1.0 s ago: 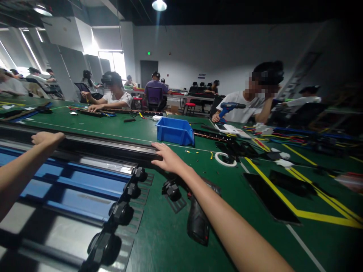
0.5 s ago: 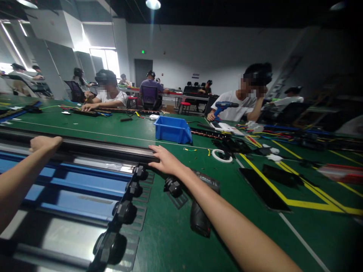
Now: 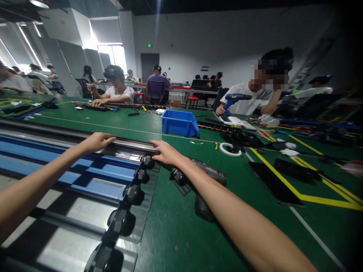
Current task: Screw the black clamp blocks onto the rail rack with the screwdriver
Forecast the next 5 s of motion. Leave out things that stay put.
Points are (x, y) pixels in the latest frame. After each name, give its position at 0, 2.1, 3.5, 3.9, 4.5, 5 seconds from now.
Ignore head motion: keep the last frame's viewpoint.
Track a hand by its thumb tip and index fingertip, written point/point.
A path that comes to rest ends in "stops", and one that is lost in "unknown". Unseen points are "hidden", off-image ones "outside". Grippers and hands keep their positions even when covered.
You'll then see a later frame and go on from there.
left hand: (119, 142)/(116, 145) (111, 142)/(105, 145) stops
right hand: (153, 159)/(154, 156) (156, 147)/(158, 157) (160, 158)/(154, 157) stops

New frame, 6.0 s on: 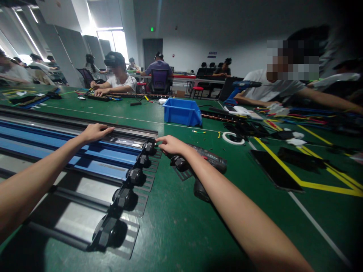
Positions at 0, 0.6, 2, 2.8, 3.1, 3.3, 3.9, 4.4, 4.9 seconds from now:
long black and silver rail: (79, 126) (79, 126) (66, 125) (63, 124) (58, 125) (50, 126) (34, 131) (46, 131) (29, 133)
blue and silver rail rack: (72, 171) (72, 171) (54, 168) (49, 169) (42, 172) (32, 176) (5, 192) (17, 193) (6, 201)
left hand: (113, 130)/(110, 132) (113, 130)/(109, 133) (106, 128)/(102, 131) (106, 127)/(102, 132) (104, 129)/(101, 132) (103, 130)/(99, 133) (98, 134)/(92, 141) (96, 135)/(88, 142) (105, 138)/(103, 138)
right hand: (161, 147)/(154, 143) (161, 147)/(154, 143) (66, 264)/(74, 233) (66, 267)/(83, 238) outside/(80, 244) outside/(74, 253) outside outside (76, 235)/(86, 207)

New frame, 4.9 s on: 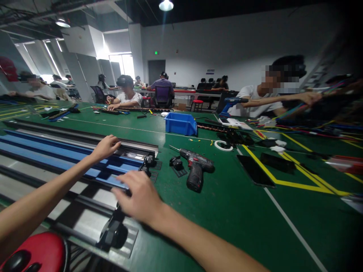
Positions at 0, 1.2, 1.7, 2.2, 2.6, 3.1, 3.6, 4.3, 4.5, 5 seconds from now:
black clamp block: (177, 165) (177, 165) (177, 165) (177, 165) (177, 165) (177, 165) (175, 163) (168, 156) (165, 155) (159, 154)
left hand: (121, 143)/(119, 144) (142, 159)/(137, 164) (143, 159)/(137, 164) (142, 159)/(136, 164) (142, 160)/(136, 164) (140, 158)/(135, 163) stops
right hand: (116, 192)/(118, 181) (149, 166)/(152, 157) (149, 166)/(152, 157) (152, 168)/(151, 157) (153, 168)/(151, 157) (158, 160)/(155, 153) (174, 162)/(177, 159) (172, 161)/(170, 157) (168, 160)/(167, 153) (162, 161)/(162, 150)

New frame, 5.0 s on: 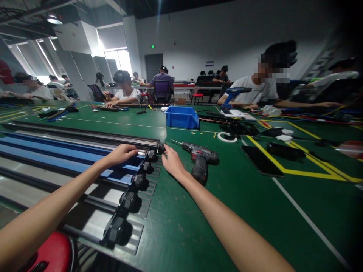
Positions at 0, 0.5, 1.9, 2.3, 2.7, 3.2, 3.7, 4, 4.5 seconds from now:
left hand: (138, 151)/(137, 155) (139, 151)/(137, 156) (139, 151)/(136, 156) (138, 152)/(135, 156) (138, 151)/(137, 155) (135, 145)/(133, 150) (146, 144)/(143, 148) (154, 148)/(152, 152) (162, 158)/(163, 156)
right hand: (164, 155)/(163, 144) (163, 155)/(162, 144) (161, 159)/(162, 145) (170, 143)/(167, 137) (211, 144)/(210, 142) (208, 148)/(209, 149) (183, 141)/(184, 144) (167, 150)/(169, 153) (163, 155)/(165, 155)

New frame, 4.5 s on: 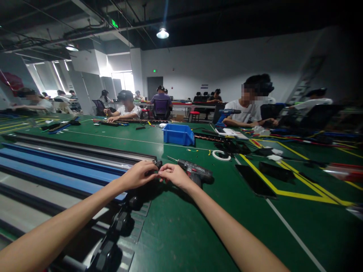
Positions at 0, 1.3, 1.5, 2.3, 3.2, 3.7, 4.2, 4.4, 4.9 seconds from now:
black and red cordless screwdriver: (195, 175) (192, 176) (193, 177) (205, 166) (185, 188) stops
left hand: (157, 175)/(158, 174) (147, 160)/(146, 163) (143, 158)/(143, 161) (138, 155)/(138, 159) (139, 157)/(140, 157) (142, 159)/(143, 158) (143, 161)/(144, 160) (143, 162)/(144, 161) (142, 160)/(146, 157)
right hand: (158, 173)/(160, 173) (189, 170)/(196, 178) (187, 173)/(194, 184) (201, 170)/(204, 172) (190, 176)/(180, 180) (187, 175)/(179, 185) stops

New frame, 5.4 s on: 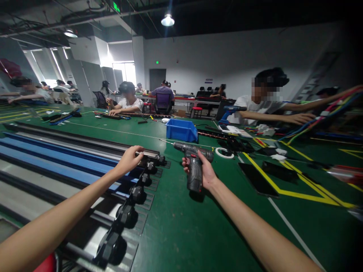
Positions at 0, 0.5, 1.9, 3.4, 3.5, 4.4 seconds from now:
black and red cordless screwdriver: (193, 161) (200, 165) (199, 167) (197, 165) (198, 165) (219, 170)
left hand: (143, 154)/(146, 151) (152, 158)/(153, 154) (159, 159)/(155, 161) stops
right hand: (197, 153)/(187, 157) (199, 160)/(193, 161) (196, 165)/(192, 166) (192, 165)/(190, 166) (193, 165)/(191, 166) (217, 164)/(214, 165)

